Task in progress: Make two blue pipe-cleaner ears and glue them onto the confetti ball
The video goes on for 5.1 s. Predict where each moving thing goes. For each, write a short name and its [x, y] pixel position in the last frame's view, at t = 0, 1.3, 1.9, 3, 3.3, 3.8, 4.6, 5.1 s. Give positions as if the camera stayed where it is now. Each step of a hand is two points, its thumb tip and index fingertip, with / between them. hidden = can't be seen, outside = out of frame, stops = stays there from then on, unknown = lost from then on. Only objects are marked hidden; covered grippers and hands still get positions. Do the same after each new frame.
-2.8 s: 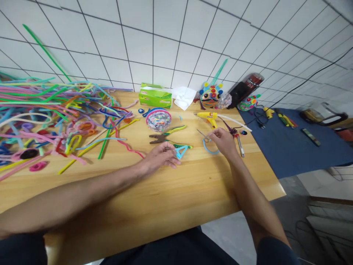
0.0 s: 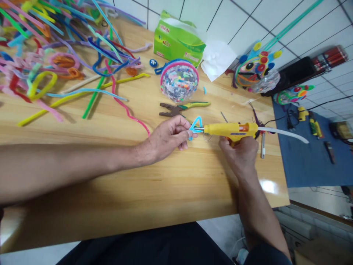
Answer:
yellow hot glue gun: [234, 131] [234, 132] [234, 132] [240, 131] [272, 107] [245, 94] stops
light blue pipe cleaner: [234, 145] [234, 145] [234, 145] [234, 145] [234, 145] [234, 145] [245, 126] [266, 151]
left hand: [194, 134]/[190, 131] [197, 136]/[189, 134] [195, 136]/[189, 135] [194, 134]/[189, 132] [193, 135]/[189, 133] [193, 135]/[189, 134] [197, 139]/[189, 133] [191, 130]/[188, 121]
right hand: [222, 137]/[225, 142] [221, 139]/[225, 146] [221, 139]/[224, 145] [222, 136]/[225, 141] [251, 113]/[248, 115] [237, 102]/[241, 103] [227, 136]/[228, 140] [257, 153]/[253, 158]

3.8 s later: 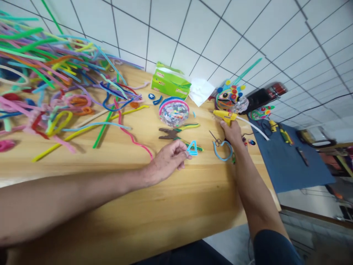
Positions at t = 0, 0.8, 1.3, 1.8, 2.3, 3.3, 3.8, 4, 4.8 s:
light blue pipe cleaner: [222, 159] [235, 145] [268, 174] [255, 194] [270, 227] [273, 209] [284, 208] [295, 212] outside
left hand: [189, 154]/[186, 154] [194, 157]/[186, 152] [188, 150]/[185, 143] [200, 191]/[195, 197] [202, 200]/[186, 205] [193, 174]/[175, 178] [194, 179]/[176, 181] [197, 177]/[179, 180] [229, 205]/[217, 196]
right hand: [222, 122]/[225, 121] [218, 151]/[219, 155] [242, 165]/[240, 169] [210, 200]/[207, 200] [240, 192]/[235, 192] [272, 193]/[260, 189] [281, 189]/[269, 184] [282, 187]/[270, 182] [249, 201]/[248, 213]

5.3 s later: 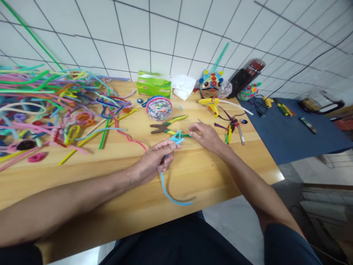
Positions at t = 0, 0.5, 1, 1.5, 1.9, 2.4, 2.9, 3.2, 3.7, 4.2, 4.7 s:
open blue pipe-cleaner triangle ear: [177, 137] [177, 137] [177, 137] [177, 137] [177, 137] [177, 137] [177, 137] [177, 137] [176, 138] [178, 135] [173, 130]
light blue pipe cleaner: [168, 196] [167, 191] [165, 203] [174, 183] [170, 205] [186, 178] [204, 141] [203, 163] [223, 144] [211, 132] [193, 136]
green and yellow pliers: [165, 127] [164, 127] [173, 124] [215, 131] [213, 126] [188, 119] stops
left hand: [180, 146]/[178, 150] [176, 146]/[176, 148] [177, 154]/[174, 155] [177, 144]/[171, 147] [187, 154]/[180, 155] [179, 145]/[178, 148] [172, 131]/[169, 136] [185, 152]/[179, 156] [174, 145]/[169, 140] [175, 139]/[175, 139] [173, 133]/[168, 134]
right hand: [190, 133]/[188, 132] [178, 133]/[177, 132] [186, 129]/[185, 128] [207, 146]/[206, 144] [211, 136]/[210, 134] [190, 127]/[190, 117] [238, 153]/[201, 148] [224, 136]/[214, 138] [196, 130]/[188, 130] [179, 139]/[177, 137] [183, 135]/[182, 136]

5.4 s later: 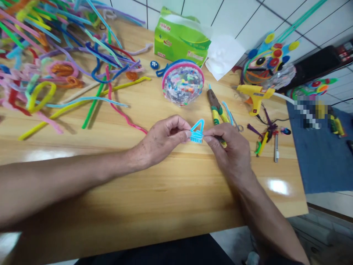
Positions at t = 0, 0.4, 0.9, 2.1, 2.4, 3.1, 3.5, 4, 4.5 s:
open blue pipe-cleaner triangle ear: [197, 130] [198, 131] [198, 131] [198, 136] stops
light blue pipe cleaner: [229, 116] [230, 115] [230, 115] [230, 114] [230, 113] [227, 115] [227, 115] [226, 116] [221, 116]
left hand: [192, 134]/[189, 134] [193, 135]/[189, 136] [193, 136]/[189, 137] [198, 143]/[193, 142] [198, 145]/[193, 143] [199, 141]/[193, 143] [199, 141]/[193, 145] [199, 146]/[190, 145] [198, 144]/[188, 143]
right hand: [205, 136]/[203, 137] [204, 136]/[201, 138] [204, 138]/[201, 140] [198, 141]/[204, 137] [198, 142]/[202, 137] [202, 141]/[197, 139] [203, 142]/[194, 143] [201, 142]/[194, 144] [202, 141]/[205, 135]

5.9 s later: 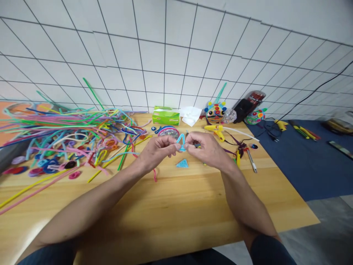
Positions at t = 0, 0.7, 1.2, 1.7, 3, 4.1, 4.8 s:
open blue pipe-cleaner triangle ear: [181, 142] [181, 139] [177, 143] [173, 141] [166, 140] [172, 147] [173, 147]
light blue pipe cleaner: hidden hidden hidden hidden [178, 150] [184, 137] [179, 138]
confetti ball: [168, 132] [168, 132] [168, 132] [168, 132] [168, 121] stops
left hand: [186, 149]/[177, 150] [181, 146]/[178, 136] [175, 148]/[173, 152] [176, 142]/[169, 146] [168, 140]/[163, 143] [174, 146]/[168, 151] [169, 142]/[169, 151]
right hand: [187, 147]/[190, 150] [186, 143]/[188, 146] [180, 146]/[183, 150] [177, 144]/[178, 147] [168, 131]/[169, 113] [175, 153]/[174, 151] [177, 148]/[179, 152]

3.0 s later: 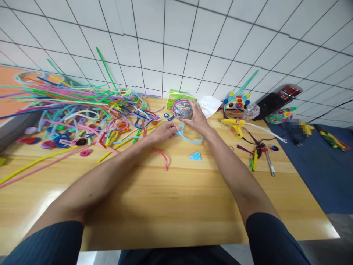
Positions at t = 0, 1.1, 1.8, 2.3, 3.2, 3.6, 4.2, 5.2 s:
open blue pipe-cleaner triangle ear: [180, 129] [187, 137] [189, 136] [190, 138] [190, 138] [193, 133] stops
light blue pipe cleaner: [192, 141] [202, 128] [197, 127] [196, 127] [194, 128] [192, 127] hidden [191, 130]
left hand: [183, 128]/[176, 132] [191, 136]/[182, 141] [187, 130]/[183, 140] [193, 137]/[185, 143] [194, 139]/[186, 146] [189, 144]/[192, 139] [186, 140]/[189, 138] [191, 134]/[187, 136]
right hand: [181, 119]/[186, 99] [190, 143]/[189, 141] [194, 138]/[195, 143] [192, 140]/[195, 144] [192, 142]/[194, 145] [195, 137]/[198, 141] [193, 138]/[191, 141] [188, 139]/[190, 140]

